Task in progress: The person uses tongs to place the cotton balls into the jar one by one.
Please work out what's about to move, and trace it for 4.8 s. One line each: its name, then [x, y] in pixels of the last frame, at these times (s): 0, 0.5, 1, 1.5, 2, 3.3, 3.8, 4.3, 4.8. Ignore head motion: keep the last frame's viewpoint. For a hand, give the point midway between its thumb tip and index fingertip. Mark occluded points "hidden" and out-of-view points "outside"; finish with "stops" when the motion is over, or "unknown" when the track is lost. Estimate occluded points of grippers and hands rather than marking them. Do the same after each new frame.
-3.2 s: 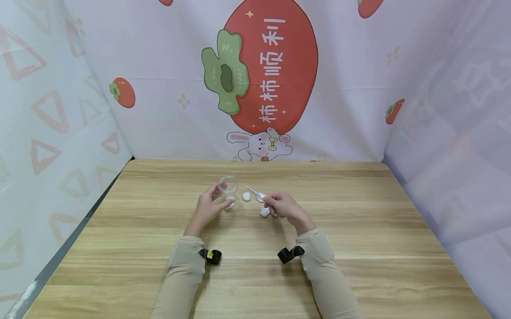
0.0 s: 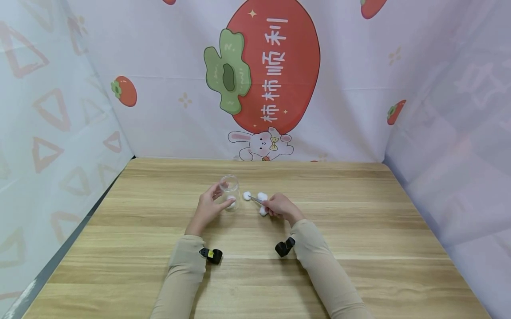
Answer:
metal tweezers: [257, 201] [257, 201] [257, 201] [258, 200] [259, 200] [261, 196] [262, 195] [262, 193] [261, 189]
white cotton ball: [248, 196] [247, 196] [247, 194] [249, 194] [249, 193] [251, 188] [251, 186] [250, 183] [249, 180]
right hand: [264, 209] [263, 208] [264, 208] [265, 208] [266, 209] [269, 206] [270, 204] stops

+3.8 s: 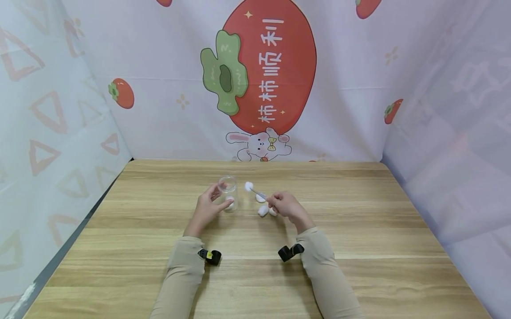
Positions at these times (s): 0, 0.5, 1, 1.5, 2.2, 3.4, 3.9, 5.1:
metal tweezers: [260, 195] [260, 193] [259, 190] [258, 189] [254, 188] [246, 188] stops
white cotton ball: [249, 186] [248, 184] [247, 181] [245, 179] [240, 180] [232, 179] [231, 180] [234, 202]
right hand: [269, 204] [268, 203] [268, 201] [267, 200] [262, 200] [255, 198] stops

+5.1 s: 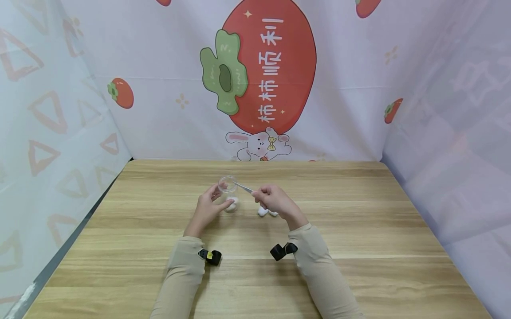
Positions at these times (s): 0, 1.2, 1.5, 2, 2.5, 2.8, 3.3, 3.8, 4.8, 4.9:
metal tweezers: [245, 189] [255, 190] [259, 191] [264, 192] [266, 192] [268, 193] [270, 195] [272, 197] stops
right hand: [255, 199] [264, 202] [266, 203] [271, 204] [274, 205] [275, 205] [277, 206] [280, 208] stops

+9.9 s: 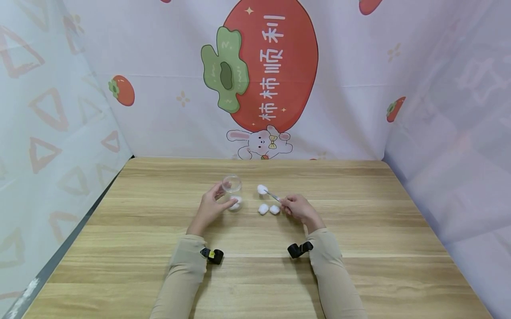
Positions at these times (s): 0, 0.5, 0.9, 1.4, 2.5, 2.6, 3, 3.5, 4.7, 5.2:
metal tweezers: [274, 197] [274, 194] [273, 191] [273, 189] [264, 188] [263, 188] [259, 187] [256, 187] [252, 189] [257, 188]
white cotton ball: [262, 190] [261, 187] [261, 183] [259, 181] [249, 179] [248, 179] [244, 179] [241, 180] [239, 199] hidden
right hand: [281, 206] [282, 204] [282, 201] [282, 200] [272, 199] [271, 199] [268, 199] [265, 199] [261, 200] [266, 200]

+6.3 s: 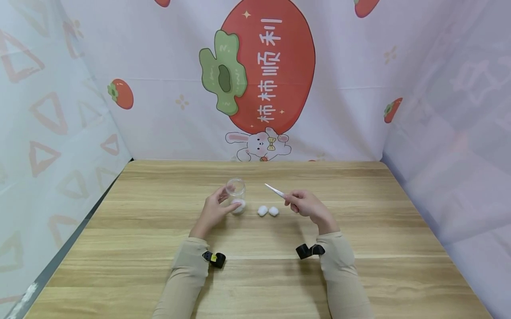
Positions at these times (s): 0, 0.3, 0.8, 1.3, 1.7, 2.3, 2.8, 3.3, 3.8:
metal tweezers: [276, 191] [278, 192] [284, 196] [287, 205] [291, 211] [290, 214] stops
right hand: [286, 202] [288, 203] [293, 207] [298, 213] [301, 219] stops

